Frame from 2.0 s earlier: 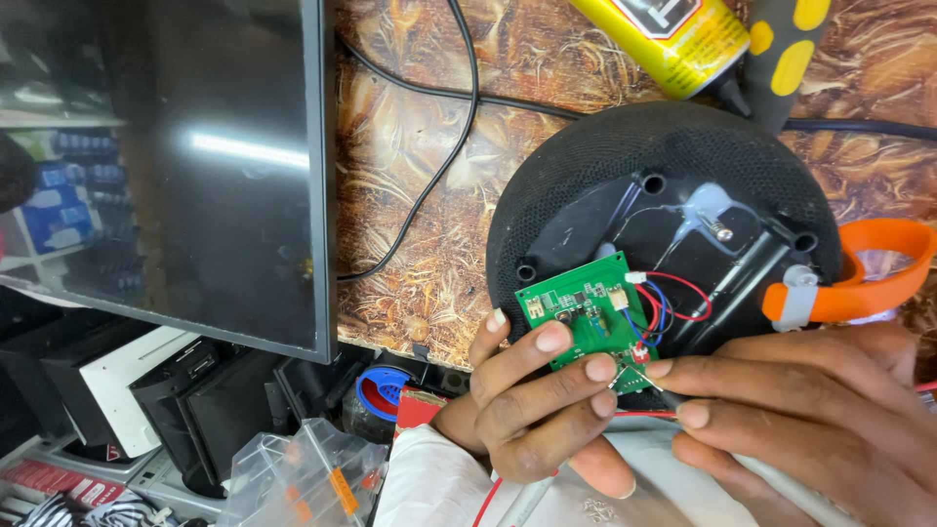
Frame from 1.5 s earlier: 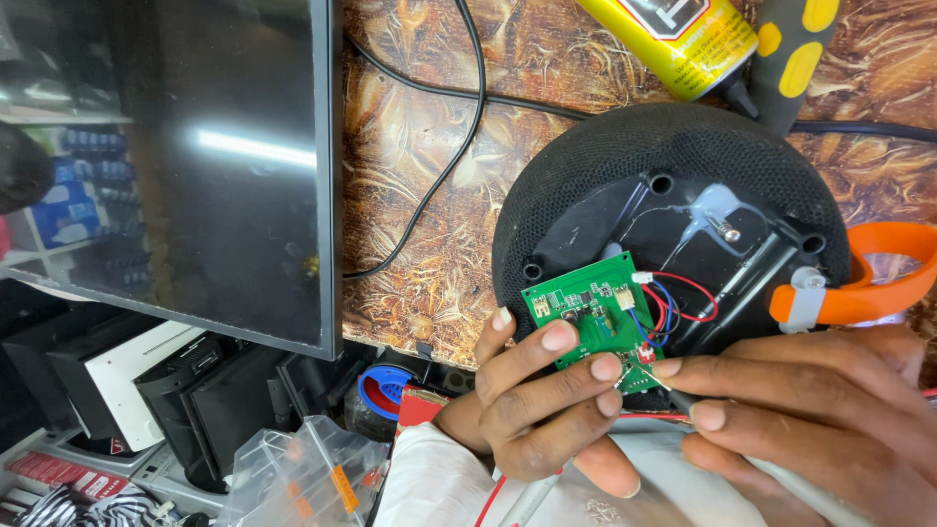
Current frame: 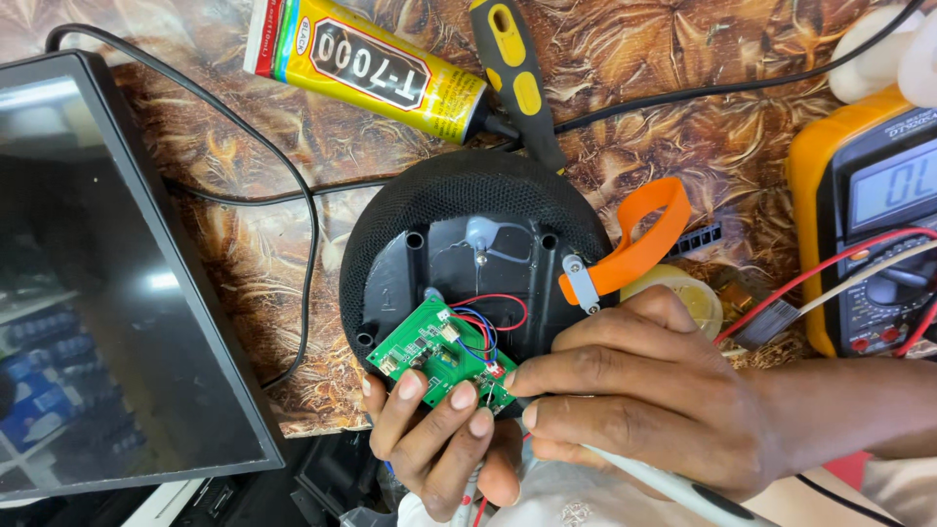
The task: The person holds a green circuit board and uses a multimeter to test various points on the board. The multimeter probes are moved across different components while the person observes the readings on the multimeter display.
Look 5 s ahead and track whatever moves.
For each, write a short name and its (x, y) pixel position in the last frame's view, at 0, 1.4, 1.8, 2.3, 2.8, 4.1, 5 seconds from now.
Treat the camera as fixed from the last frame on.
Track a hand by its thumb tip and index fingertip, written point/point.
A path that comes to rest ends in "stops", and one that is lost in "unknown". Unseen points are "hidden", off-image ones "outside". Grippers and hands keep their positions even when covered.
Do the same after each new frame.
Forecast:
green circuit board: (442, 356) (441, 362) (429, 366) (425, 366) (436, 364) (439, 366) (402, 370)
grey multimeter probe with red lead: (468, 501) outside outside outside outside outside outside
grey multimeter probe with black lead: (651, 477) (622, 442) (615, 446) (613, 447) (609, 448) stops
left hand: (502, 503)/(480, 427) (477, 513)/(461, 429) (440, 479)/(454, 431) (444, 516)/(447, 435) (445, 442)/(459, 434) (449, 443)/(456, 438) (405, 470)/(434, 427)
right hand: (546, 458)/(538, 414) (574, 445)/(544, 404) (557, 443)/(542, 412) (553, 442)/(536, 410) (548, 439)/(536, 416) (554, 449)/(532, 419) (532, 435)/(518, 407)

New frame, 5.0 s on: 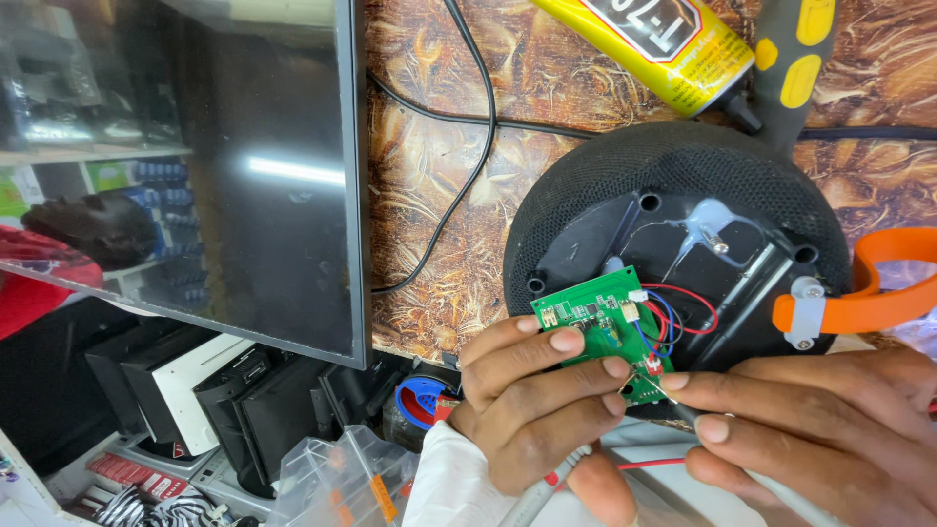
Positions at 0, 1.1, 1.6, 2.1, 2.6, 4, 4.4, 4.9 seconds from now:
grey multimeter probe with red lead: (539, 495) (428, 447) (431, 409) (463, 412) (468, 409) (476, 407) stops
grey multimeter probe with black lead: (798, 501) (787, 503) (783, 504) (780, 501) stops
left hand: (586, 436)/(615, 403) (565, 465)/(606, 400) (562, 455)/(609, 381) (596, 456)/(620, 374) (590, 446)/(624, 365) (596, 451)/(624, 368) stops
right hand: (685, 448)/(698, 417) (678, 452)/(695, 426) (679, 458)/(689, 425) (681, 453)/(689, 425) (681, 454)/(691, 427) (690, 474)/(696, 425) (686, 470)/(697, 429) (682, 463)/(692, 432)

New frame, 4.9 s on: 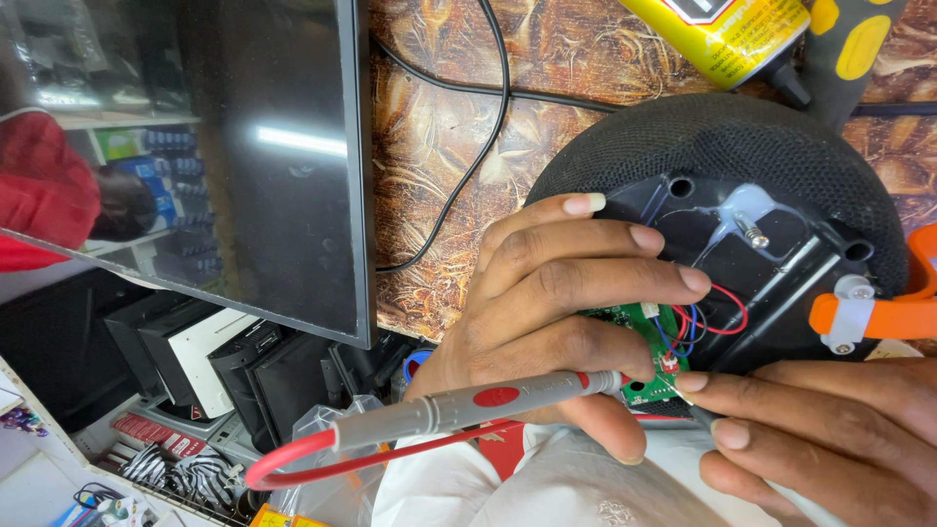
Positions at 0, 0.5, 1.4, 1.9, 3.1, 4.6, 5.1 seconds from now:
green circuit board: (628, 325) (630, 326) (632, 328) (634, 329) (634, 329) (776, 374) (663, 334)
grey multimeter probe with red lead: (490, 398) (491, 398) (497, 402) (499, 400) (498, 405) (654, 435) (490, 405)
grey multimeter probe with black lead: (813, 506) (809, 508) (810, 510) (817, 506) (813, 508) outside outside
left hand: (623, 457)/(652, 363) (626, 460)/(655, 363) (629, 461)/(652, 370) (630, 457)/(653, 372) (630, 458)/(654, 375) (792, 496)/(732, 399) (656, 445)/(668, 367)
right hand: (705, 459)/(721, 429) (698, 451)/(721, 431) (697, 447)/(719, 430) (706, 466)/(728, 427) (701, 458)/(721, 427) (801, 493)/(802, 460) (732, 493)/(704, 427)

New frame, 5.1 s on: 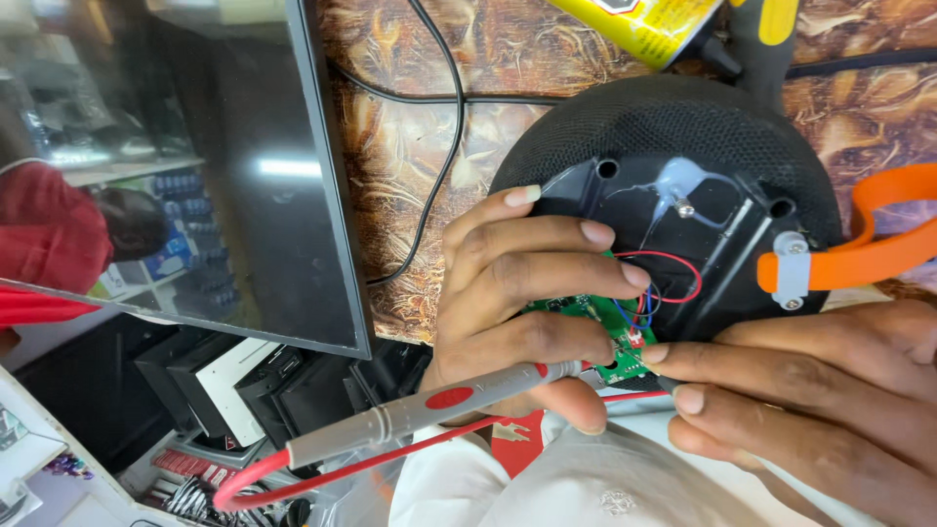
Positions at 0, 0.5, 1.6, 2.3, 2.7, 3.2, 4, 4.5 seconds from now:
green circuit board: (600, 318) (591, 315) (592, 318) (589, 320) (585, 336) (569, 428) (559, 421) (550, 362)
grey multimeter probe with red lead: (447, 400) (449, 403) (455, 406) (455, 406) (464, 407) (475, 399) (462, 401) (453, 406)
grey multimeter probe with black lead: (798, 485) (792, 475) (788, 478) (787, 479) (791, 487) (752, 416) (781, 490) (780, 517)
left hand: (590, 420)/(616, 348) (592, 423)/(612, 352) (594, 428)/(613, 354) (587, 432)/(613, 355) (587, 450)/(615, 370) (572, 490)/(600, 421) (561, 494)/(588, 419) (539, 469)/(591, 385)
right hand: (697, 462)/(658, 401) (679, 436)/(695, 399) (684, 436)/(686, 402) (685, 435)/(691, 402) (684, 447)/(680, 410) (690, 401)/(688, 375) (662, 455)/(656, 418) (666, 479)/(648, 430)

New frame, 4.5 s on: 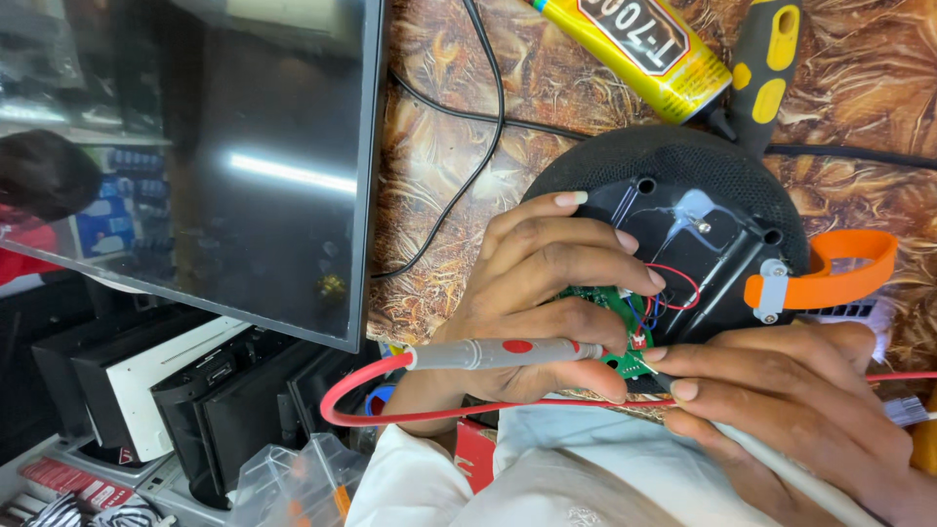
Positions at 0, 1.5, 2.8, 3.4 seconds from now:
green circuit board: (608, 315) (568, 302) (619, 313) (612, 317)
grey multimeter probe with black lead: (776, 463) outside (793, 466) (797, 466)
left hand: (606, 392)/(630, 346) (549, 324)/(558, 333) (621, 398)/(641, 349) (605, 396)/(634, 351)
right hand: (676, 440)/(667, 393) outside/(834, 489) (684, 436)/(685, 383) (703, 448)/(694, 401)

